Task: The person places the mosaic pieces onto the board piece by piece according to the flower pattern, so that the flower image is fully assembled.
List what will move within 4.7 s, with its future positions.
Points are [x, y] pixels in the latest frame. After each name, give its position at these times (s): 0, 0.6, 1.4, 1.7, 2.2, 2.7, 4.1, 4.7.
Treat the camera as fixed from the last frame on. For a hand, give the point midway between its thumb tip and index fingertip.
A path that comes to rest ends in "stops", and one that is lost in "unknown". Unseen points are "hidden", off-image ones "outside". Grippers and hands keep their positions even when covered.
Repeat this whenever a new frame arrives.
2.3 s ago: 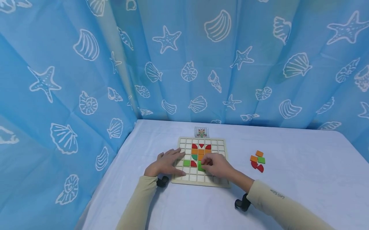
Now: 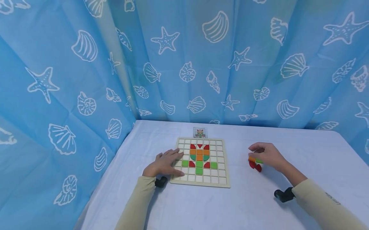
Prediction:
orange square tile: hidden [257, 153] [258, 151] [256, 145] [236, 140] [213, 152] [191, 170] [192, 170]
right hand: [249, 151] [256, 150] [256, 150] [254, 144] [236, 138] [214, 150] [194, 167] [195, 164]

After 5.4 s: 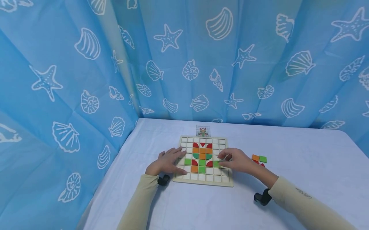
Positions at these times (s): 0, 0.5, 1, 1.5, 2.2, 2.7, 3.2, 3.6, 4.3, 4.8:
red quarter-circle tile: [256, 162] [256, 162] [256, 163] [256, 163] [254, 163] [239, 156] [223, 156] [204, 159] [187, 164] [187, 166]
right hand: [219, 160] [234, 160] [250, 160] [254, 163] [250, 162] [238, 155] [221, 155] [205, 159] [189, 163] [189, 165]

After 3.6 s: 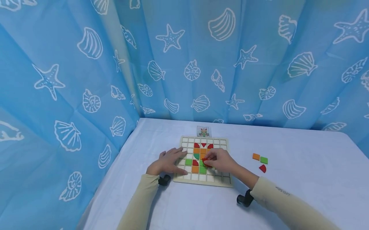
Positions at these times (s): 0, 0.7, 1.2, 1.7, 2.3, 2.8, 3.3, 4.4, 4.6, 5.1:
red quarter-circle tile: [205, 160] [188, 165] [188, 166] stops
right hand: [206, 159] [190, 163] [190, 165] [190, 166] [190, 165] [191, 162] [204, 161] [251, 154] [253, 153] [254, 155]

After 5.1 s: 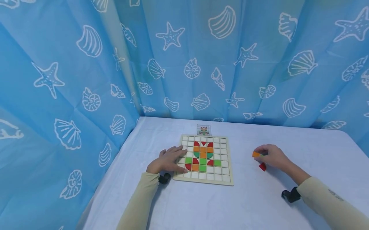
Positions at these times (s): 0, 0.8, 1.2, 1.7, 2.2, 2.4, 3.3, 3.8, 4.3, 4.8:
orange square tile: [256, 155] [255, 150] [248, 142] [235, 143] [218, 158] [215, 163] [210, 169] stops
right hand: [254, 154] [253, 151] [249, 141] [236, 141] [219, 156] [216, 160] [213, 167] [213, 166] [227, 156] [245, 152]

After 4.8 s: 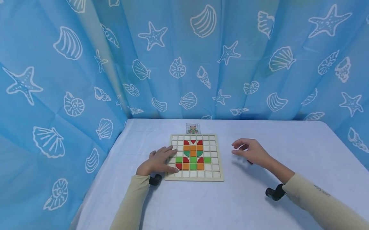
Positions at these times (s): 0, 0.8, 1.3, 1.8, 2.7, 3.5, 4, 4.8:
red quarter-circle tile: [250, 162] [250, 162] [251, 160] [239, 156] [211, 164] [207, 167] stops
right hand: [233, 148] [248, 158] [248, 160] [238, 154] [213, 160] [210, 163] [209, 164] [223, 150]

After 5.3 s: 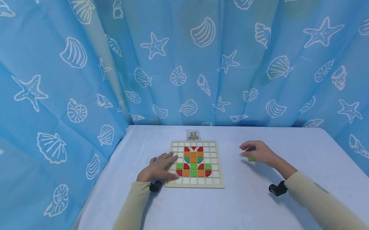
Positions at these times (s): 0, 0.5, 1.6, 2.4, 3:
green square tile: [251, 159] [251, 159] [251, 156] [216, 158] [197, 173]
right hand: [240, 149] [250, 155] [248, 156] [217, 155] [200, 169]

